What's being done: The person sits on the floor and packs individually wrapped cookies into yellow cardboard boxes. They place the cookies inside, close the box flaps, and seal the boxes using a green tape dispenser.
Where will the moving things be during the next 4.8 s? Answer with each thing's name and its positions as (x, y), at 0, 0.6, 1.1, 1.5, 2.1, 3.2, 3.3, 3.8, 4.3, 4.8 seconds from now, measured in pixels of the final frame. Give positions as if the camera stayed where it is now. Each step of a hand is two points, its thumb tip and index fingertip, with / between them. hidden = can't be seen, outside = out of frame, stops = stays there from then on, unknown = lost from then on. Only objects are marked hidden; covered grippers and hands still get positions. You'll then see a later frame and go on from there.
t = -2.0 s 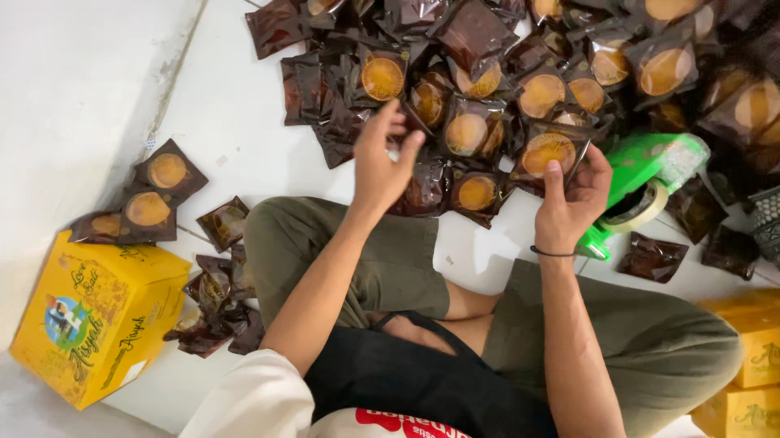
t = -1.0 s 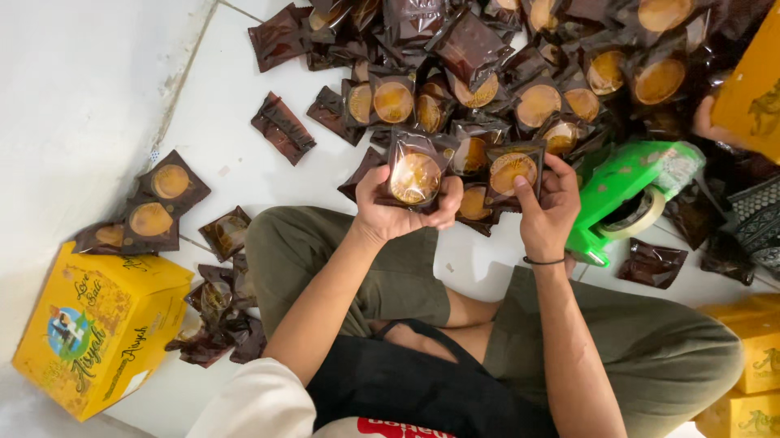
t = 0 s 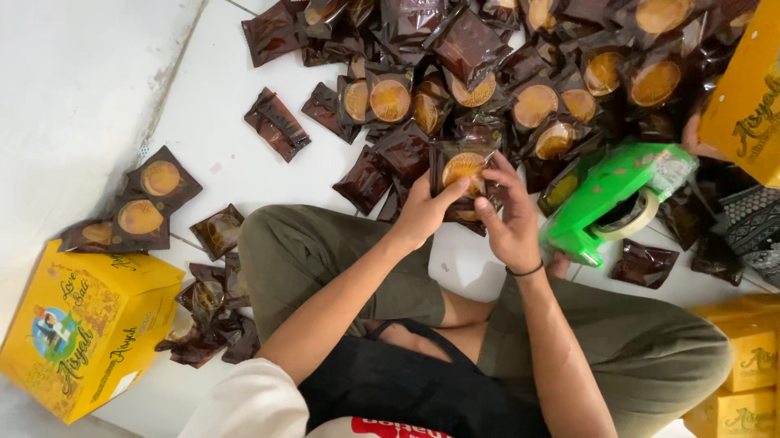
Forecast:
cookie in brown wrapper: (473, 185) (687, 130) (672, 128) (662, 124) (644, 121) (685, 153) (677, 153) hidden hidden hidden
cookie in brown wrapper: hidden hidden (414, 8) (450, 106) (475, 132) hidden hidden hidden hidden hidden
left hand: (468, 188)/(473, 177) (449, 166)/(450, 145) (411, 35)/outside (441, 125)/(445, 104) (487, 166)/(482, 130) (491, 176)/(502, 141) (494, 175)/(505, 143) (496, 207)/(499, 159) (480, 215)/(496, 161) (487, 218)/(486, 159)
right hand: (480, 204)/(485, 181) (602, 182)/(662, 152) (594, 187)/(644, 152) (584, 192)/(639, 149) (578, 193)/(624, 148) (603, 199)/(649, 152) (597, 201)/(645, 154) (523, 186)/(540, 153) (518, 202)/(523, 182) outside

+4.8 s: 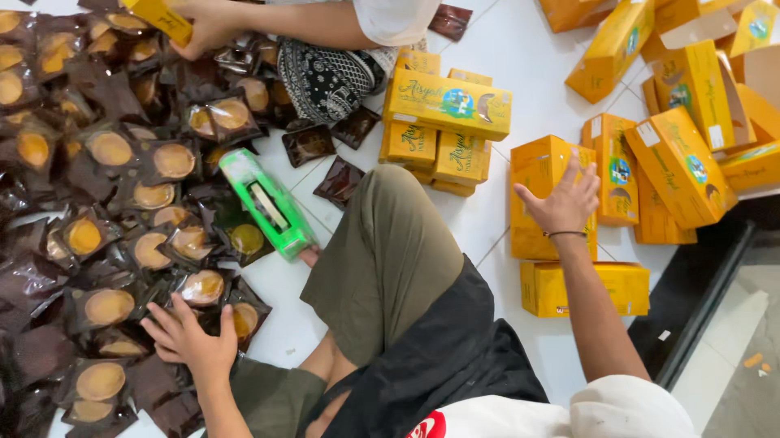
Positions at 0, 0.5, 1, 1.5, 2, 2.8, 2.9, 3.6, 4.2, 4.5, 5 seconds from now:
open yellow cardboard box: (552, 201) (552, 201) (528, 209) (581, 199) (337, 301) (441, 266) (521, 250) (570, 223) stops
closed yellow cookie box: hidden hidden hidden hidden hidden hidden hidden (459, 171) (453, 157) (354, 327) (265, 337)
left hand: (228, 312)/(173, 301) (212, 324)/(174, 312) (223, 340)/(209, 321) (246, 327)/(238, 307) (316, 359)/(279, 295) (337, 426)/(339, 337) (324, 377)/(313, 324) (307, 343)/(291, 310) (308, 345)/(294, 311) (341, 414)/(325, 317) (289, 353)/(265, 304)
right hand: (518, 191)/(576, 159) (633, 208)/(623, 196) (519, 194)/(574, 177) (590, 195)/(596, 182) (352, 309)/(331, 277) (453, 257)/(445, 198) (538, 239)/(517, 194) (475, 198)/(507, 140) (491, 229)/(492, 184) (437, 393)/(380, 369) (292, 333)/(261, 290)

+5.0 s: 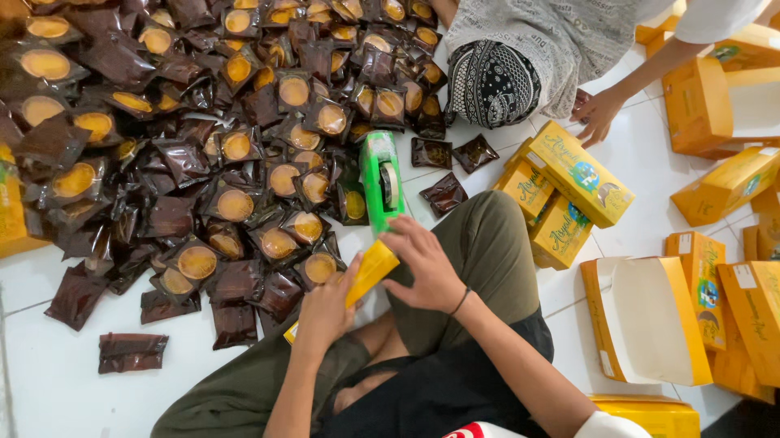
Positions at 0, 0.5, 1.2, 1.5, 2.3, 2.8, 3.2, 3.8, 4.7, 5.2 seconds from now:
closed yellow cookie box: (353, 286) (336, 295) (338, 280) (327, 270) (328, 264) (328, 263) (333, 264) (343, 261) (331, 242) (338, 270)
left hand: (358, 312)/(361, 260) (360, 307)/(365, 273) (346, 300)/(357, 260) (337, 288)/(342, 252) (336, 283)/(341, 249) (338, 284)/(344, 245) (339, 300)/(329, 256) (329, 314)/(323, 291) (327, 281)/(309, 264) (347, 286)/(337, 277)
right hand: (381, 291)/(379, 242) (368, 291)/(357, 258) (366, 261)/(378, 225) (366, 221)/(387, 194) (365, 238)/(363, 234) (399, 194)/(403, 197) (400, 228)/(401, 235) (361, 275)/(361, 274) (401, 229)/(404, 239) (373, 254)/(374, 269)

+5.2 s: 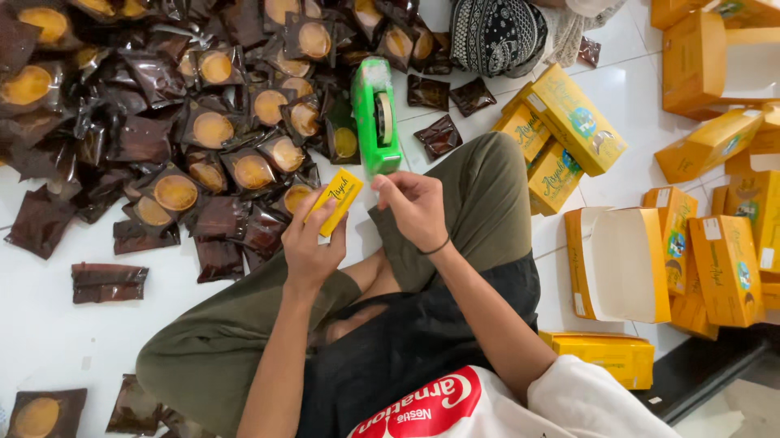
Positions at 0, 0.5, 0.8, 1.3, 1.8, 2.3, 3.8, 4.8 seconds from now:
closed yellow cookie box: (334, 203) (341, 205) (322, 199) (336, 192) (344, 193) (326, 218) (543, 157) (543, 157)
left hand: (346, 218)/(337, 207) (349, 230)/(328, 232) (341, 212)/(319, 203) (339, 212)/(319, 205) (338, 209)/(336, 215) (307, 226)/(269, 185) (170, 367)/(182, 327) outside
right hand: (375, 184)/(374, 200) (349, 198)/(336, 211) (374, 157)/(371, 152) (394, 184)/(397, 190) (377, 192)/(401, 136) (360, 246)/(358, 212) (474, 263)/(493, 237) (494, 260)/(505, 240)

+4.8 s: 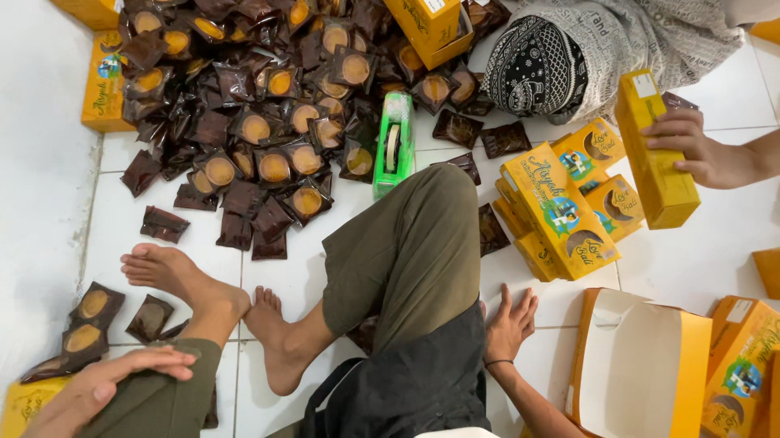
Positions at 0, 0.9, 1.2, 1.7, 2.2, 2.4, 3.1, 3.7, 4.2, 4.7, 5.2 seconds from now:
open yellow cardboard box: (639, 367) (639, 367) (639, 367) (639, 367) (639, 367) (639, 367) (639, 367) (639, 367) (614, 282) (276, 185) (222, 218)
closed yellow cookie box: hidden hidden hidden hidden hidden hidden hidden (514, 210) (514, 210) (510, 214) (537, 195)
heap of wrapped cookies: (262, 103) (262, 103) (262, 103) (235, 70) (244, 60) (228, 89) (237, 64) (286, 83) (208, 96) stops
left hand: (123, 378)/(189, 373) (304, 232)/(297, 228) (279, 259)/(248, 225) (280, 197)/(248, 175) (276, 174)/(255, 151) (236, 217)/(200, 191) (284, 168)/(242, 130) (270, 182)/(236, 158) (354, 312)/(348, 233) (211, 212)/(203, 205) (159, 238)/(163, 240)
right hand: (482, 309)/(505, 293) (490, 314)/(528, 296) (430, 311)/(456, 306) (334, 241)/(326, 232) (536, 323)/(538, 318) (553, 320)/(553, 312) (298, 161)/(331, 111) (489, 287)/(496, 286) (511, 305)/(514, 305) (466, 207)/(526, 211) (540, 238)/(519, 174)

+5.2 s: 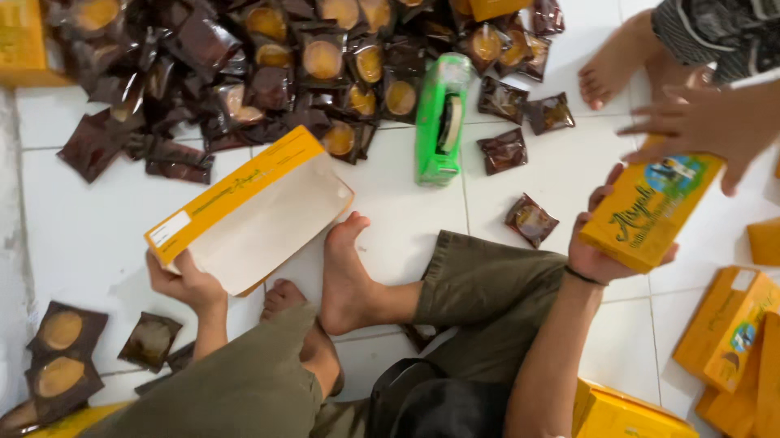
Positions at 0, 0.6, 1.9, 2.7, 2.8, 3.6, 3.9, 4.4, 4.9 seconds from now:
open yellow cardboard box: (252, 213) (274, 205) (185, 199) (69, 171) stops
small stack of wrapped cookies: hidden hidden (279, 205) (230, 185) (243, 179) (219, 173) stops
cookie in brown wrapper: hidden hidden hidden hidden hidden (278, 204) (257, 207) (265, 218) (252, 228)
left hand: (178, 247)/(181, 247) (300, 238)/(303, 229) (278, 209)/(270, 190) (234, 166)/(226, 169) (246, 159)/(241, 169) (288, 206)/(291, 200) (264, 204)/(262, 191) (268, 212)/(262, 196) (231, 211)/(244, 196)
right hand: (680, 260)/(643, 181) (392, 171)/(387, 148) (365, 144)/(364, 121) (273, 181)/(264, 178) (291, 146)/(301, 122) (351, 163)/(351, 153) (342, 159)/(346, 147) (325, 103)/(336, 50) (266, 212)/(252, 198)

